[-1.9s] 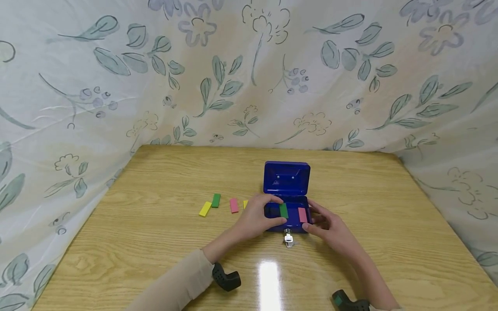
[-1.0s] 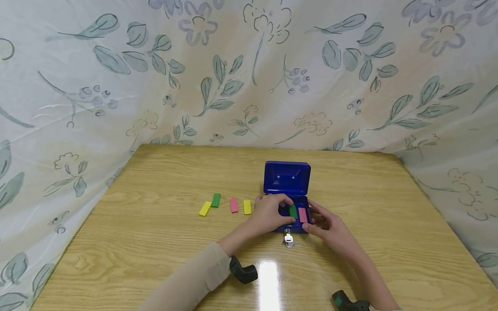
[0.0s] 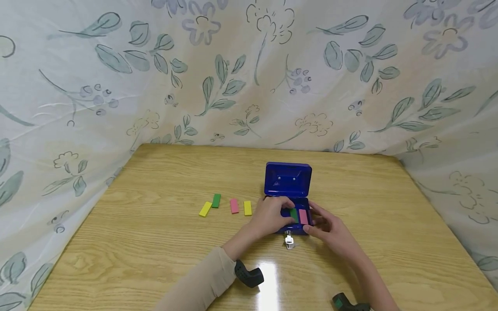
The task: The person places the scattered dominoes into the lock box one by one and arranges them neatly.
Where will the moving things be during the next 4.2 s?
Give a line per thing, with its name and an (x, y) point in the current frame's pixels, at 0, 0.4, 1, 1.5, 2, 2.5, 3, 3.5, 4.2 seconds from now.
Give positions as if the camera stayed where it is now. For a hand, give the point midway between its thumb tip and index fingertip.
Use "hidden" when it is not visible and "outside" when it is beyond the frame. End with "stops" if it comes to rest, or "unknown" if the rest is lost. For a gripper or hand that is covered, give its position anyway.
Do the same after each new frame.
left hand: (297, 214) (298, 216) (298, 216) (298, 215) (298, 215) (299, 216) (287, 214) (272, 210) (237, 211)

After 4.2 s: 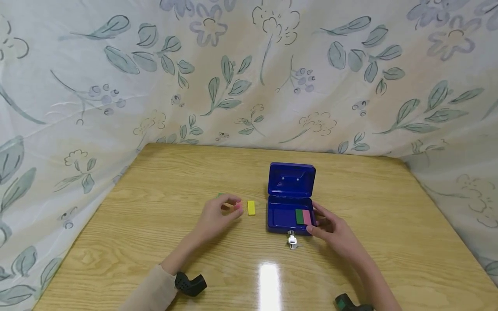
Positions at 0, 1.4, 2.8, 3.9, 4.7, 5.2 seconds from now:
left hand: (243, 207) (213, 207) stops

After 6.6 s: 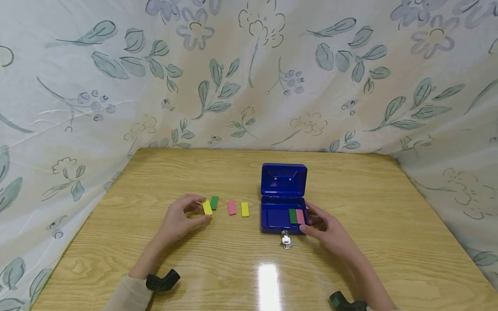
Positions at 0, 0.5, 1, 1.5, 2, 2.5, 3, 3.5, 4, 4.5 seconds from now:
yellow domino: (207, 207) (209, 208) (211, 208) (213, 208) (215, 208) (218, 209) (223, 213) (226, 215) stops
left hand: (208, 210) (211, 211) (213, 210) (214, 211) (217, 212) (219, 212) (224, 216) (227, 218) stops

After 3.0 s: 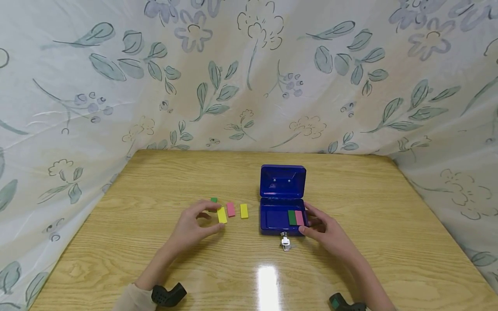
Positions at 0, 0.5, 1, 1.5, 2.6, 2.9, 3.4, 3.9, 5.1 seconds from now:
yellow domino: (222, 215) (225, 217) (225, 216) (226, 216) (249, 217) (255, 214) (266, 213) (272, 211) (284, 216)
left hand: (223, 218) (226, 220) (227, 221) (228, 219) (251, 220) (258, 217) (268, 215) (275, 213) (287, 217)

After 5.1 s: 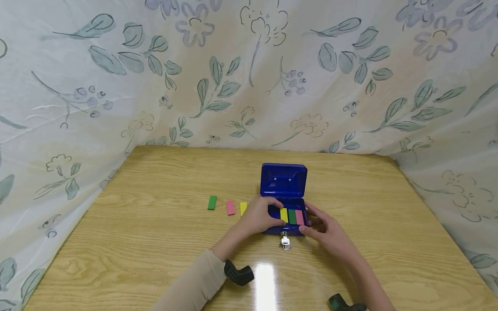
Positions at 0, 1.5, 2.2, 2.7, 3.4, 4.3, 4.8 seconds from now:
left hand: (286, 216) (287, 215) (287, 214) (287, 214) (273, 205) (248, 206) (228, 203)

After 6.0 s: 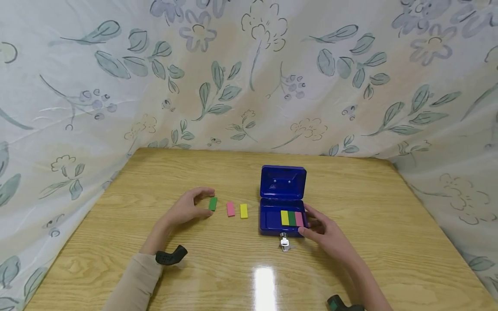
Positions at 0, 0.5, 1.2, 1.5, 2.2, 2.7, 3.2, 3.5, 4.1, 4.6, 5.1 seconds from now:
green domino: (212, 204) (213, 204) (213, 205) (214, 205) (212, 204) (219, 204) (224, 207) (225, 207) (236, 212) (246, 217) (250, 217)
left hand: (214, 203) (214, 203) (215, 204) (216, 205) (214, 204) (221, 206) (227, 209) (227, 210) (238, 214) (248, 220) (253, 219)

